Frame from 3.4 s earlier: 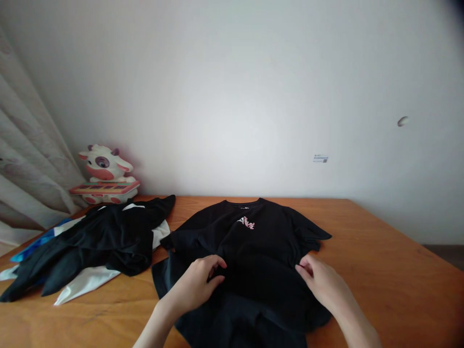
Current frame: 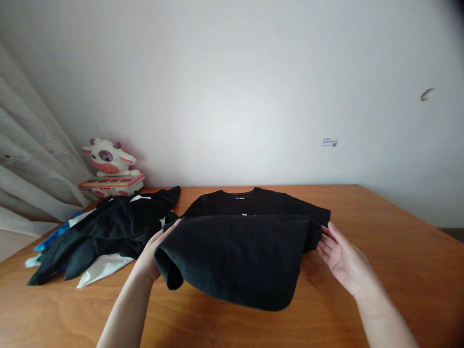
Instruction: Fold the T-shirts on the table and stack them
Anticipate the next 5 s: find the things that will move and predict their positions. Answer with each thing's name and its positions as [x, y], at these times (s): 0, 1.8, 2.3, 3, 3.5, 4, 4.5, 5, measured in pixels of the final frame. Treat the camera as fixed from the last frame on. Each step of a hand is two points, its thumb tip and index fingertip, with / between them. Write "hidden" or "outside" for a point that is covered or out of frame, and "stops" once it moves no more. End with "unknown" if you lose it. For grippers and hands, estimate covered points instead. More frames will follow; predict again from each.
black T-shirt with pink and white chest print: [241, 244] [250, 243] [251, 253] [254, 258] [255, 255] [258, 251] stops
left hand: [184, 224]/[185, 228] [181, 250]/[186, 242] [196, 235]/[188, 228] [179, 227]/[168, 228] [173, 219]/[175, 223] [187, 210]/[186, 218] [168, 215]/[162, 212] [212, 238]/[211, 222]
right hand: [326, 222]/[319, 227] [314, 254]/[317, 258] [314, 253]/[324, 245] [294, 250]/[297, 235] [216, 232]/[219, 219] [219, 234]/[220, 224] [220, 234]/[220, 225] [224, 226]/[225, 212]

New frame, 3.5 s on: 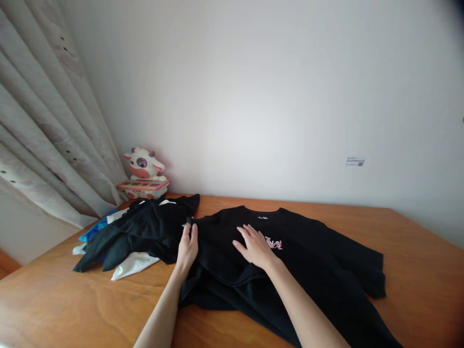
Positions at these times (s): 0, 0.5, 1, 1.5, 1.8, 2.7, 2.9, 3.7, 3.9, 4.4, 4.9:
black T-shirt with pink and white chest print: [279, 271] [281, 267] [280, 265] [280, 265] [282, 267] [284, 268] [284, 269] [286, 266] stops
left hand: [198, 224]/[198, 229] [210, 217]/[208, 224] [192, 220]/[187, 217] [234, 247]/[234, 231] [227, 252]/[220, 231] [205, 261]/[200, 256] [204, 292]/[199, 296] [223, 215]/[220, 219] [227, 218]/[224, 220] [228, 215]/[228, 212] [249, 216]/[247, 211]
right hand: [236, 242]/[238, 229] [238, 244]/[239, 234] [239, 244]/[238, 235] [244, 237]/[245, 222] [240, 238]/[237, 233] [243, 236]/[242, 228] [243, 237]/[240, 231] [243, 237]/[239, 234] [243, 237]/[240, 229] [249, 236]/[247, 229] [249, 237]/[246, 232]

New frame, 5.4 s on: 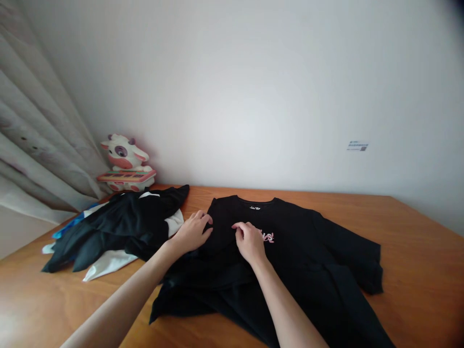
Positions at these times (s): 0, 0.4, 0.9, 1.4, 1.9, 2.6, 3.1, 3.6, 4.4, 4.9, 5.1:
black T-shirt with pink and white chest print: [276, 262] [276, 266] [276, 268] [275, 268] [274, 266] [275, 264] [272, 268] [261, 273] [268, 281] [274, 277] [274, 277]
left hand: [210, 227]/[212, 224] [186, 292]/[191, 277] [184, 276]/[191, 265] [199, 251]/[210, 246] [217, 247]/[217, 232] [229, 209]/[226, 203] [233, 234]/[227, 220] [234, 235]/[232, 220] [238, 238]/[234, 222] unknown
right hand: [239, 230]/[233, 228] [236, 232]/[232, 229] [236, 232]/[232, 230] [241, 230]/[236, 227] [241, 229]/[240, 227] [244, 232]/[243, 224] [241, 233]/[236, 231] [240, 247]/[238, 235] [343, 326]/outside [379, 267]/[384, 277] [366, 258]/[380, 267]

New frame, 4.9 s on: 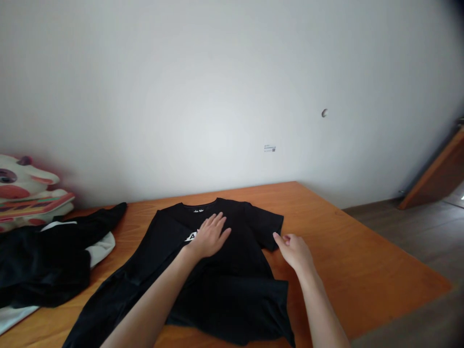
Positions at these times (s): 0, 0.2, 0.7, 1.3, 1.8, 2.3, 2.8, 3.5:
black T-shirt with pink and white chest print: [204, 269] [204, 269] [198, 267] [196, 265] [194, 265] [193, 267] [193, 266] [189, 311]
right hand: [276, 234]/[283, 240] [271, 230]/[282, 234] [273, 225]/[272, 226] [262, 220]/[260, 213] [257, 253]/[254, 231] [259, 248]/[248, 240] [251, 257]/[239, 252] [242, 266]/[239, 253]

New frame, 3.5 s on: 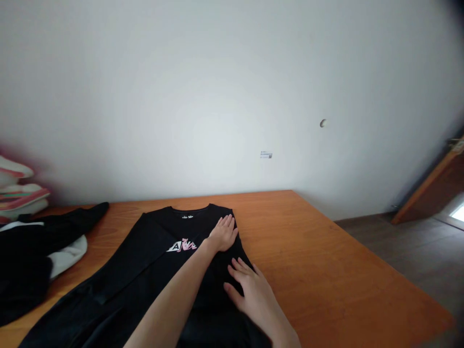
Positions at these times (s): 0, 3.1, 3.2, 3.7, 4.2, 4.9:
black T-shirt with pink and white chest print: [178, 275] [178, 275] [178, 275] [149, 328] [161, 315] [151, 315]
left hand: [241, 227]/[237, 223] outside [23, 325]/[28, 329] [65, 267]/[56, 267] [143, 243]/[145, 232] [132, 253]/[131, 240]
right hand: [227, 283]/[225, 267] [272, 290]/[276, 280] [260, 267]/[265, 264] [243, 245]/[247, 244] [208, 235]/[217, 226] [214, 237]/[226, 226]

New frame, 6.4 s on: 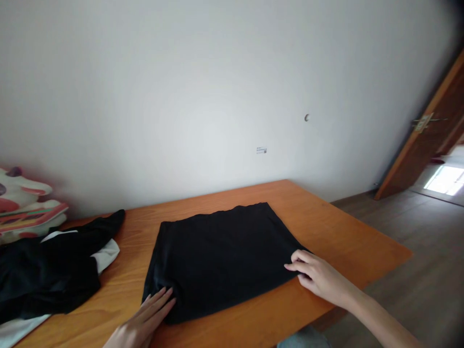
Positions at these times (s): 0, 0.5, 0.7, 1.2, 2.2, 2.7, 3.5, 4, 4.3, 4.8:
black T-shirt with pink and white chest print: [221, 256] [288, 233] [284, 230] [281, 249] [277, 237] [266, 234] [288, 239] [285, 244] [279, 248] [284, 241]
right hand: [302, 271]/[285, 269] [363, 248]/[349, 242] [356, 266]/[345, 262] [293, 264]/[296, 263] [216, 222]/[217, 216] [217, 224]/[217, 221] [285, 312]/[275, 306] [269, 311]/[266, 308] [298, 233]/[304, 236] [302, 227]/[303, 233]

